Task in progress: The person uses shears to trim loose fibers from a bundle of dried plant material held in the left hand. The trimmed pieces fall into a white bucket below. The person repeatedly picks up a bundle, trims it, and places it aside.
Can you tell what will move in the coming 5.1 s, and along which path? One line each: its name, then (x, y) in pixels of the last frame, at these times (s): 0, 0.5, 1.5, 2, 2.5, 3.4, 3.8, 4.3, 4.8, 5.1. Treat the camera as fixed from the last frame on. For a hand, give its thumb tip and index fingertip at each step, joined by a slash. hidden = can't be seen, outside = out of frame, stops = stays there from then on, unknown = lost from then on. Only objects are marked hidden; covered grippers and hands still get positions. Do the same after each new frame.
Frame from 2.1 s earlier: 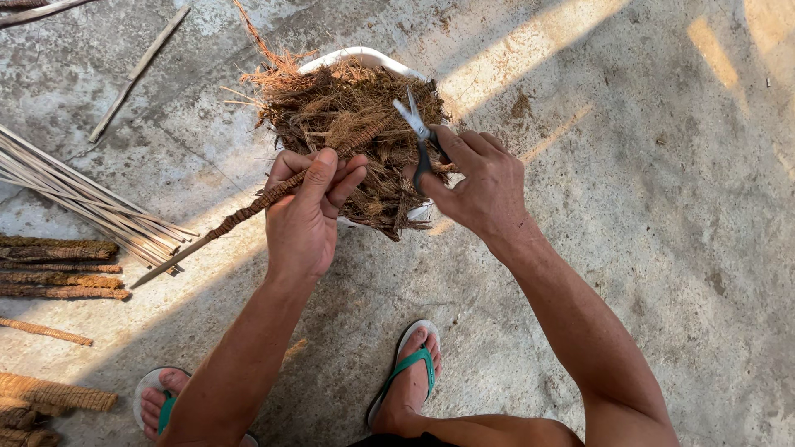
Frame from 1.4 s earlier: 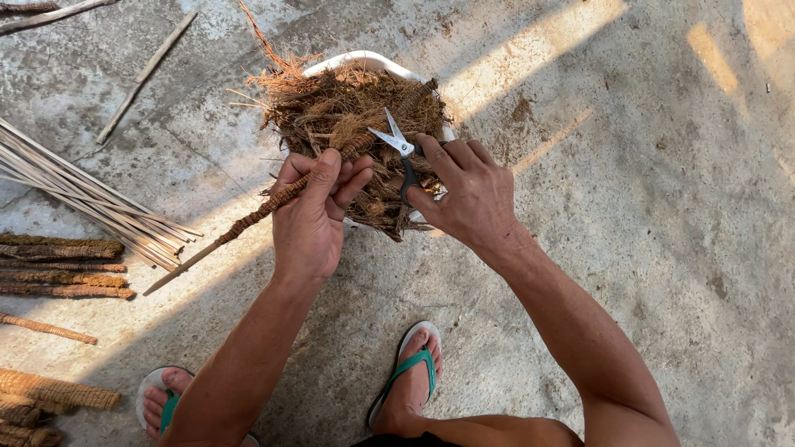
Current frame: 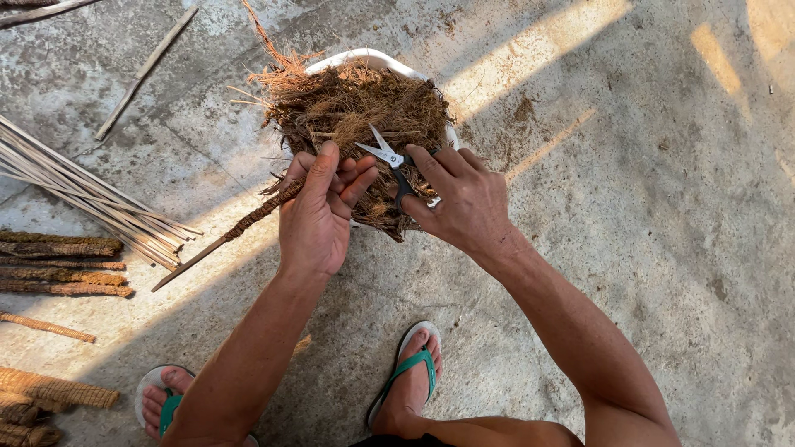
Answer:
black-handled scissors: (397, 163) (403, 162) (381, 184) (380, 180) (391, 169) (415, 151) (426, 148) (435, 135) stops
thin brown fiber-wrapped stick: (270, 206) (269, 200) (286, 192) (285, 204) (291, 212) (319, 173) (364, 155) (390, 197) stops
left hand: (326, 153)/(329, 175) (323, 151)/(326, 176) (315, 146)/(325, 168) (321, 151)/(333, 185) (336, 154)/(348, 180) (343, 155)/(341, 177) (384, 186)/(373, 205) (400, 214)/(391, 227) (397, 210)/(376, 221) (397, 211)/(377, 223)
right hand: (405, 194)/(415, 151) (408, 189)/(413, 154) (395, 214)/(395, 174) (394, 210)/(393, 172) (404, 204)/(406, 158) (407, 191)/(424, 150) (425, 181)/(431, 133) (436, 166)/(445, 127) (428, 170)/(448, 128) (433, 169)/(452, 130)

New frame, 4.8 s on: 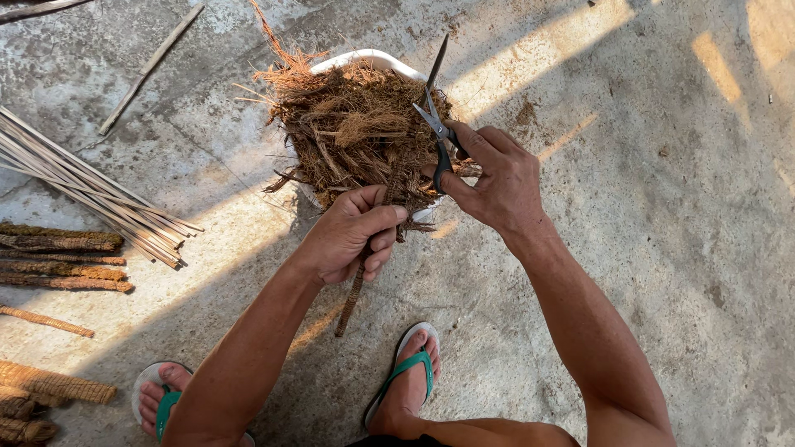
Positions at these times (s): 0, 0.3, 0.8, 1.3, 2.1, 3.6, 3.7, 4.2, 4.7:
black-handled scissors: (443, 134) (443, 134) (445, 132) (453, 126) (446, 130) (434, 144) (429, 151) (430, 142) (434, 139)
thin brown fiber-wrapped stick: (391, 190) (393, 192) (390, 186) (387, 178) (385, 190) (382, 170) (380, 169) (383, 166) (387, 163)
left hand: (401, 208)/(379, 219) (401, 209)/(381, 221) (399, 204)/(372, 215) (396, 195)/(365, 212) (382, 185)/(363, 214) (380, 181)/(373, 200) (377, 179)/(371, 200) (384, 181)/(372, 203) (389, 190)/(371, 204)

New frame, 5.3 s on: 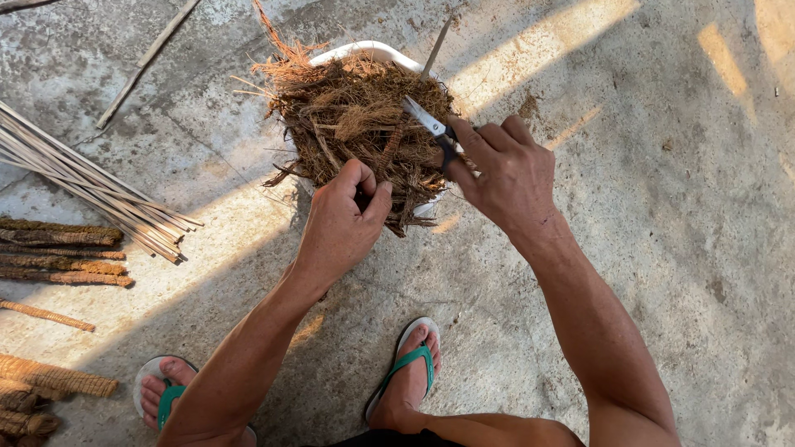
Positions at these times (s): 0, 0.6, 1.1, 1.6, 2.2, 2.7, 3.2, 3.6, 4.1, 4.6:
black-handled scissors: (440, 132) (435, 137) (435, 135) (436, 135) (449, 121) (457, 114) (469, 107) (469, 107) (446, 129) (435, 134)
left hand: (390, 188)/(368, 199) (380, 184)/(374, 176) (375, 183)/(373, 161) (374, 182)/(373, 161) (378, 184)/(376, 161) (375, 187)/(379, 166) (377, 188)/(383, 171) (384, 191)/(384, 170) (375, 176)/(382, 157) (378, 182)/(379, 158)
right hand: (445, 154)/(453, 125) (442, 169)/(452, 130) (442, 166)/(452, 129) (445, 164)/(453, 130) (446, 156)/(464, 121) (455, 153)/(475, 114) (458, 145)/(487, 107) (461, 138)/(480, 107) (440, 160)/(459, 122) (445, 164)/(455, 128)

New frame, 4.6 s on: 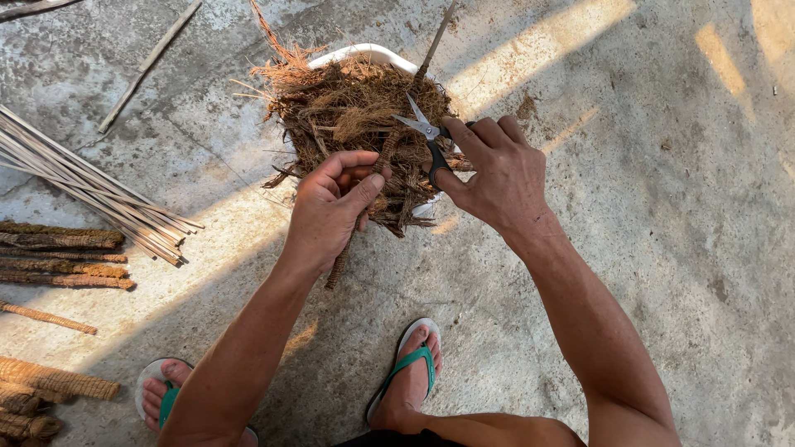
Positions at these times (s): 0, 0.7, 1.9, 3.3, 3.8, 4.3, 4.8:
black-handled scissors: (432, 134) (398, 184) (234, 283) hidden (219, 269) (274, 261) (249, 261)
thin brown fiber-wrapped stick: (390, 147) (287, 27) (8, 294) outside hidden hidden hidden
thick mossy fiber-wrapped stick: (56, 231) (56, 231) (56, 231) outside outside outside outside
left hand: (377, 182)/(378, 159) (295, 69)/(299, 43) outside outside outside (7, 209)/outside (139, 183)/(164, 156)
right hand: (444, 164)/(453, 129) (393, 191)/(402, 156) (230, 266)/(239, 260) (72, 223)/(61, 205) (132, 213)/(121, 208) (299, 271)/(300, 255) (268, 274)/(264, 252)

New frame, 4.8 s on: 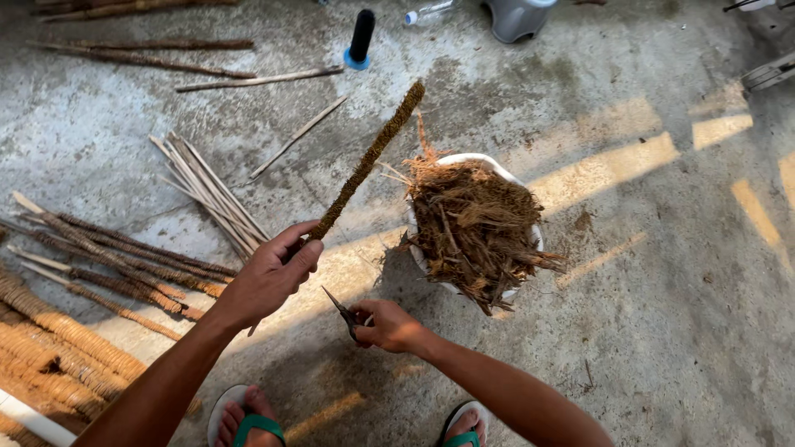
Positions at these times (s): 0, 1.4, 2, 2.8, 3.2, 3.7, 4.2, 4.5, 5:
black-handled scissors: (349, 318) (571, 233) (560, 230) (561, 226) (546, 234) (559, 230) (543, 230) stops
thick mossy fiber-wrapped stick: (344, 196) (478, 240) (470, 241) (470, 237) (473, 237) (476, 231) (478, 233) (481, 232) (480, 243)
left hand: (316, 246)/(323, 228) (469, 267)/(466, 242) (452, 269)/(457, 242) (460, 264)/(460, 234) (463, 264)/(464, 236) (463, 260)/(467, 230) (467, 262)/(472, 234) (468, 262)/(474, 233) (484, 257)/(479, 238)
right hand: (354, 332)/(349, 313) (547, 257)/(556, 231) (535, 263)/(550, 230) (539, 255)/(546, 228) (525, 268)/(537, 228) (534, 266)/(547, 229) (523, 254)/(527, 225) (527, 258)/(537, 226) (524, 261)/(534, 226)

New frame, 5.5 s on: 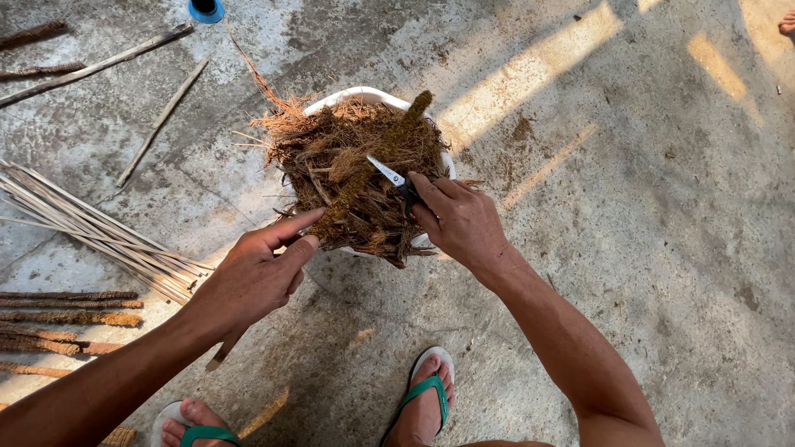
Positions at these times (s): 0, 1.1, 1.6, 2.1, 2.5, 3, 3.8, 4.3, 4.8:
black-handled scissors: (404, 185) (404, 180) (452, 148) (446, 146) (450, 146) (436, 153) (447, 147) (456, 142) (440, 146)
thick mossy fiber-wrapped stick: (333, 216) (328, 228) (327, 208) (327, 211) (323, 209) (319, 206) (321, 202) (322, 202) (325, 209)
left hand: (314, 244)/(318, 218) (300, 239)/(315, 226) (289, 241)/(303, 221) (287, 246)/(303, 223) (282, 245)/(295, 222) (278, 242)/(288, 218) (284, 247)/(295, 215) (291, 240)/(298, 221) (295, 242)/(304, 216)
right hand: (412, 208)/(411, 172) (411, 208)/(412, 169) (437, 182)/(456, 153) (437, 182)/(447, 154) (443, 185)/(454, 152) (439, 193)/(451, 152) (448, 180)/(457, 148) (447, 179)/(467, 141) (442, 178)/(450, 145)

